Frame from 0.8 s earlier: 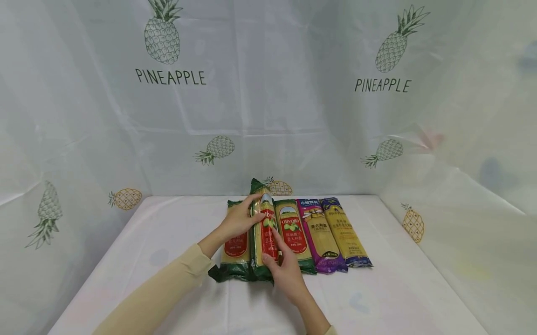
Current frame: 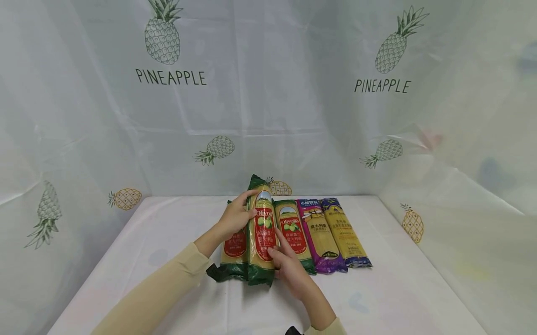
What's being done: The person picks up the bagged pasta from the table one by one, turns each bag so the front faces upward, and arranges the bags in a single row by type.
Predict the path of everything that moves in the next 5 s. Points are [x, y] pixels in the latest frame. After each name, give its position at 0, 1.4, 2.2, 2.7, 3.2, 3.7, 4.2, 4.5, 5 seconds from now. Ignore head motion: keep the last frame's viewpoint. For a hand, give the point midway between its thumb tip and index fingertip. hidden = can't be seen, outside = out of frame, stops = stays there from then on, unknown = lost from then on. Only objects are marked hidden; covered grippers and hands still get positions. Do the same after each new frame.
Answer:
green and red bag of Olivoila spaghetti: [262, 230] [263, 232] [259, 233] [247, 234] [227, 235] [209, 237] [206, 239] stops
left hand: [258, 201] [258, 203] [255, 202] [242, 205] [224, 207] [209, 210] [206, 216] stops
right hand: [273, 240] [269, 240] [268, 245] [256, 249] [233, 249] [212, 250] [208, 252] stops

